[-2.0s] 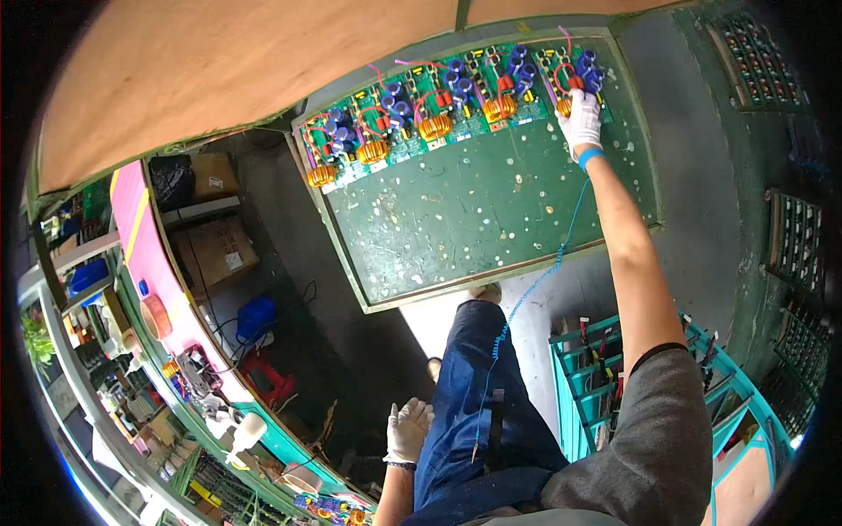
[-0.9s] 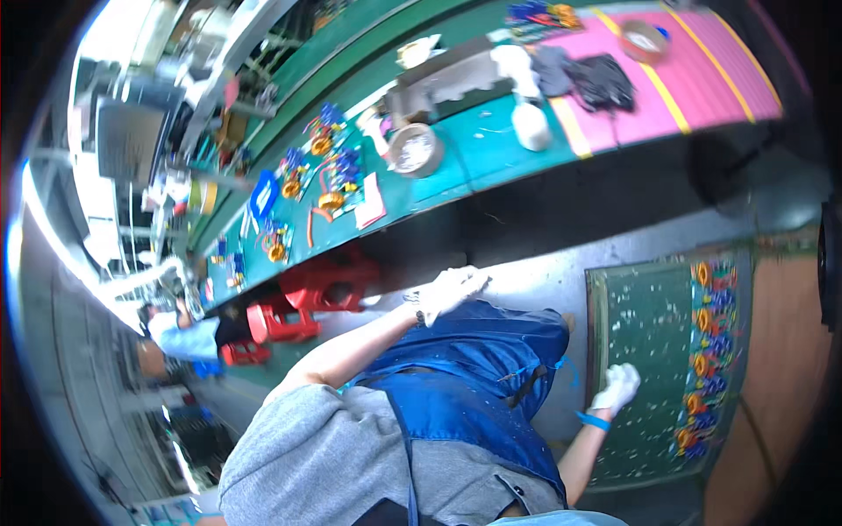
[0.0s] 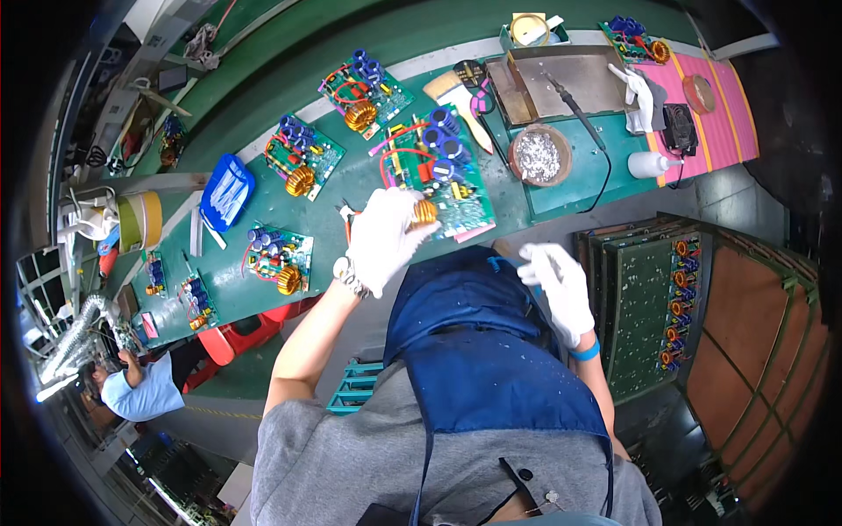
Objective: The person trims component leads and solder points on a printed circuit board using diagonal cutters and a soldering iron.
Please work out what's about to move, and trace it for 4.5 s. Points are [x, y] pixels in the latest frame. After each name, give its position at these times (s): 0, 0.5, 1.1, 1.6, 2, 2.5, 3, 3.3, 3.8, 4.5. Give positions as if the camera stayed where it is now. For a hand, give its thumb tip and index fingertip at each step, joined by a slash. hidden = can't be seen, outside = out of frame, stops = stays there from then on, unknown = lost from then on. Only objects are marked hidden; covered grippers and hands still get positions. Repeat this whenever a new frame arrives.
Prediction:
green circuit board with coil and capacitors: [441, 176] [527, 272] [548, 279] [559, 260] [496, 252] [492, 291] [334, 294] [284, 323] [260, 331] [287, 343]
orange-handled diagonal cutters: [347, 218] [347, 218] [347, 218] [347, 218] [347, 218] [347, 218] [347, 218] [348, 229] [386, 201] [421, 327]
left hand: [432, 229]/[417, 201] [518, 321]/[503, 292] [544, 337]/[541, 292] [531, 320]/[513, 259] [421, 217]/[442, 193] [390, 234]/[456, 207] [270, 303]/[293, 265] [249, 343]/[256, 308] [240, 346]/[249, 305] [254, 352]/[265, 308]
right hand: [533, 259]/[528, 250] [575, 229]/[537, 215] [593, 216]/[563, 192] [593, 218]/[563, 192] [495, 301]/[504, 215] [557, 281]/[538, 241] [420, 228]/[430, 204] [347, 254]/[357, 205] [398, 220]/[392, 192] [459, 329]/[430, 299]

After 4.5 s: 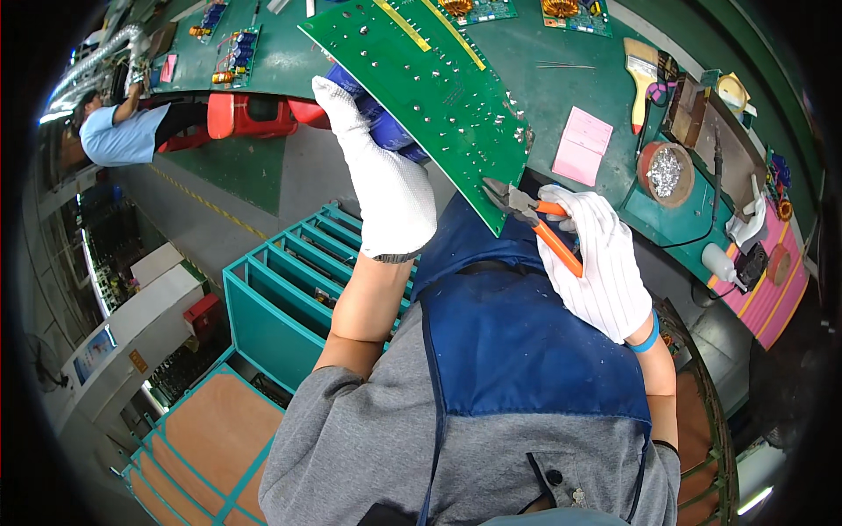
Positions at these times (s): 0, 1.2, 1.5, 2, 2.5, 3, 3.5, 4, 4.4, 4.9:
green circuit board with coil and capacitors: [428, 95] [460, 108] [476, 117] [463, 119] [478, 139] [541, 173] [579, 201] stops
orange-handled diagonal cutters: [534, 216] [582, 166] [567, 183] [537, 164] [554, 65] hidden hidden hidden hidden hidden
left hand: [314, 94]/[367, 60] [357, 56]/[415, 42] [377, 53]/[440, 45] [368, 63]/[416, 51] [369, 75]/[430, 62] [434, 101]/[497, 91] [501, 117]/[556, 108] [486, 119]/[562, 118] [494, 117]/[569, 118] [488, 110]/[563, 111]
right hand: [550, 248]/[556, 197] [582, 209]/[595, 170] [585, 225]/[593, 173] [568, 209]/[572, 172] [545, 95]/[569, 67] [601, 251]/[611, 201] [619, 286]/[631, 245] [618, 291]/[635, 249] [622, 283]/[633, 242] [639, 286]/[657, 235]

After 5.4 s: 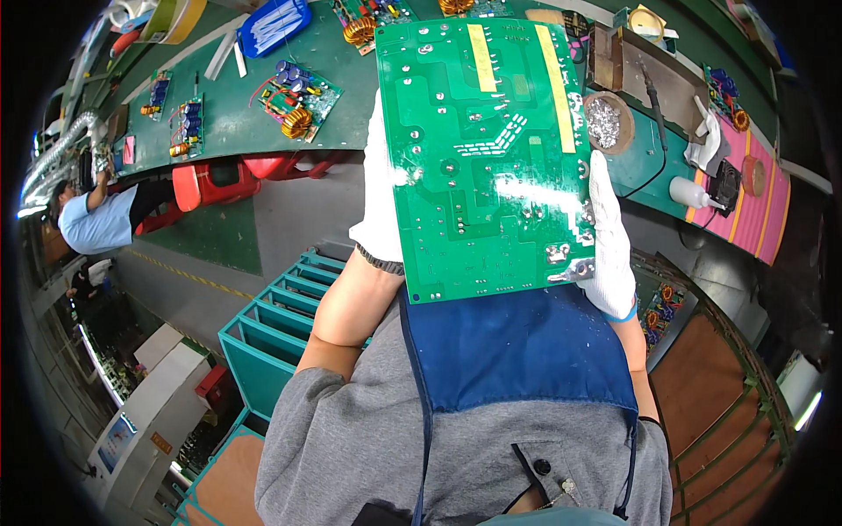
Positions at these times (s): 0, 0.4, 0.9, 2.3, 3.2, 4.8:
green circuit board with coil and capacitors: [484, 158] [481, 153] [485, 143] [478, 136] [479, 140] [461, 150]
left hand: [381, 107]/[436, 88] [392, 90]/[436, 75] [389, 81]/[439, 67] [414, 95]/[438, 77] [425, 101]/[447, 83] [388, 127]/[422, 110]
right hand: [578, 206]/[579, 145] [588, 163]/[556, 129] [590, 156]/[565, 119] [579, 149]/[548, 111] [568, 143]/[541, 109] [552, 205]/[556, 145]

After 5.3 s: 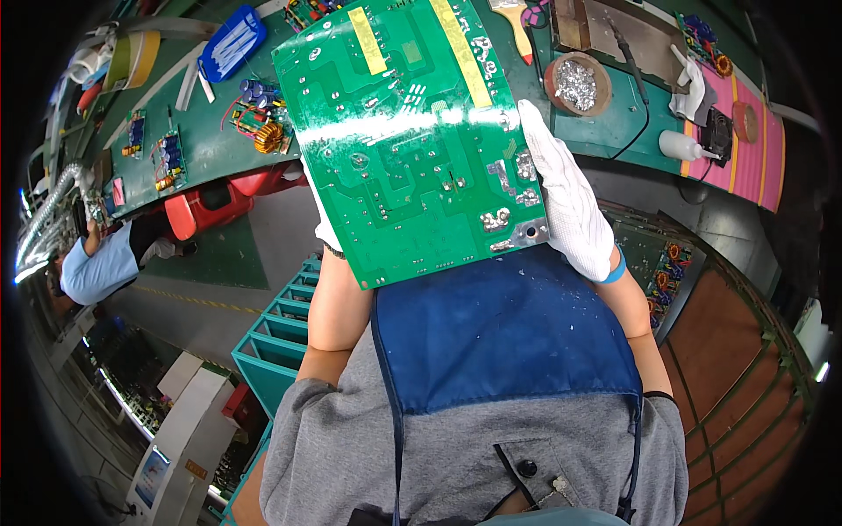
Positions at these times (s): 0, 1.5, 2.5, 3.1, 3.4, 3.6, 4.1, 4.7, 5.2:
green circuit board with coil and capacitors: [412, 135] [404, 139] [433, 142] [472, 193] [474, 198] [489, 218] [482, 232] [293, 149] [213, 151]
left hand: [326, 129]/[357, 103] [295, 158]/[323, 126] [269, 174]/[323, 124] [296, 210]/[338, 176] unknown
right hand: [533, 173]/[509, 110] [535, 191]/[517, 132] [588, 161]/[545, 102] [616, 166]/[557, 128] [612, 178]/[568, 145] [609, 183]/[564, 156] [593, 204]/[547, 162] [342, 116]/[339, 95] [210, 136]/[221, 116]

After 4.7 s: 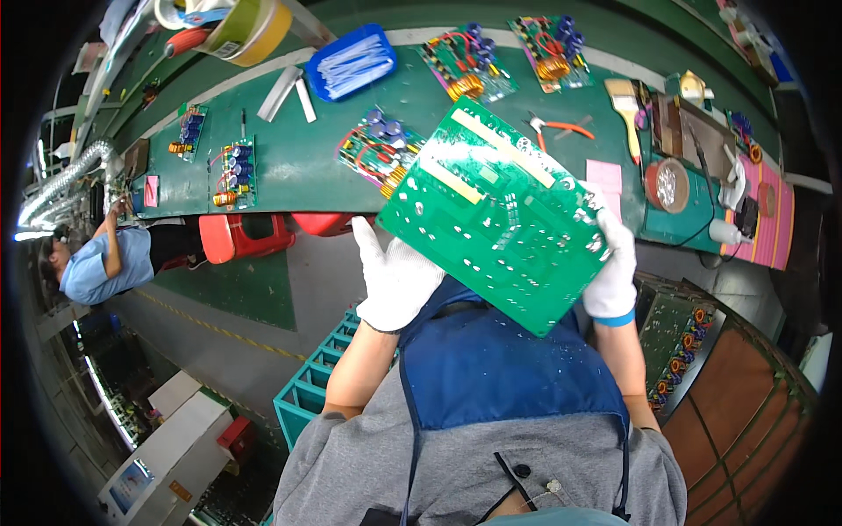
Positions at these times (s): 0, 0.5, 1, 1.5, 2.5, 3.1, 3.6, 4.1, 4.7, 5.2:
green circuit board with coil and capacitors: [497, 217] [358, 184] [248, 207] [156, 194] [184, 189] stops
green circuit board with coil and capacitors: [188, 133] [188, 133] [188, 133] [188, 133] [188, 133] [210, 122] [176, 125] [298, 161] [304, 206] [309, 159]
green circuit board with coil and capacitors: hidden outside outside outside outside outside outside outside outside [599, 14]
left hand: [353, 217]/[437, 195] [315, 223]/[344, 194] [223, 232]/[239, 210] [169, 201]/[175, 194] [187, 197]/[191, 205] [197, 144]/[194, 137] [167, 145]/[160, 136] [281, 208]/[268, 196] [307, 235]/[293, 236] [309, 190]/[288, 188]
right hand: [603, 216]/[573, 185] [421, 174]/[411, 150] [271, 214]/[288, 178] [278, 194]/[287, 200] [269, 203]/[272, 213] [276, 206]/[283, 215] [322, 188]/[326, 196] [591, 8]/[592, 17] [601, 5]/outside [649, 105]/[658, 84]

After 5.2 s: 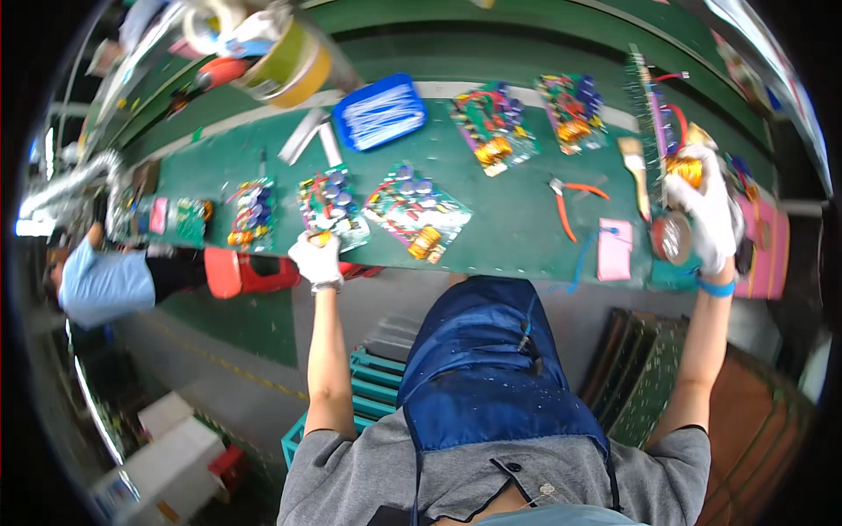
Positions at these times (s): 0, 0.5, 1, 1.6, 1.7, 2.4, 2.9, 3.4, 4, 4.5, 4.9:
orange-handled diagonal cutters: [570, 199] [570, 199] [570, 199] [570, 199] [570, 199] [570, 199] [570, 199] [570, 199] [567, 193] [566, 190] [600, 329]
green circuit board with coil and capacitors: [662, 125] [574, 310] [662, 342] [695, 314] [692, 314] [681, 323] [665, 320] [613, 315] [524, 280] [528, 270] [536, 264]
left hand: [331, 240]/[309, 237] [519, 292]/[518, 255] [667, 334]/[648, 287] [668, 376]/[696, 346] [667, 377]/[697, 347] [660, 387]/[696, 355] [667, 335]/[653, 295] [582, 285]/[598, 264] [467, 262]/[497, 237] [479, 243]/[507, 222] [496, 252]/[506, 225]
right hand: [669, 177]/[677, 155] [624, 376]/[611, 324] [674, 328]/[647, 317] [630, 373]/[643, 338] [626, 373]/[634, 339] [646, 368]/[633, 350] [664, 323]/[649, 300] [668, 297]/[647, 297] [564, 225]/[577, 191] [572, 207]/[581, 184] [592, 343]/[600, 308]

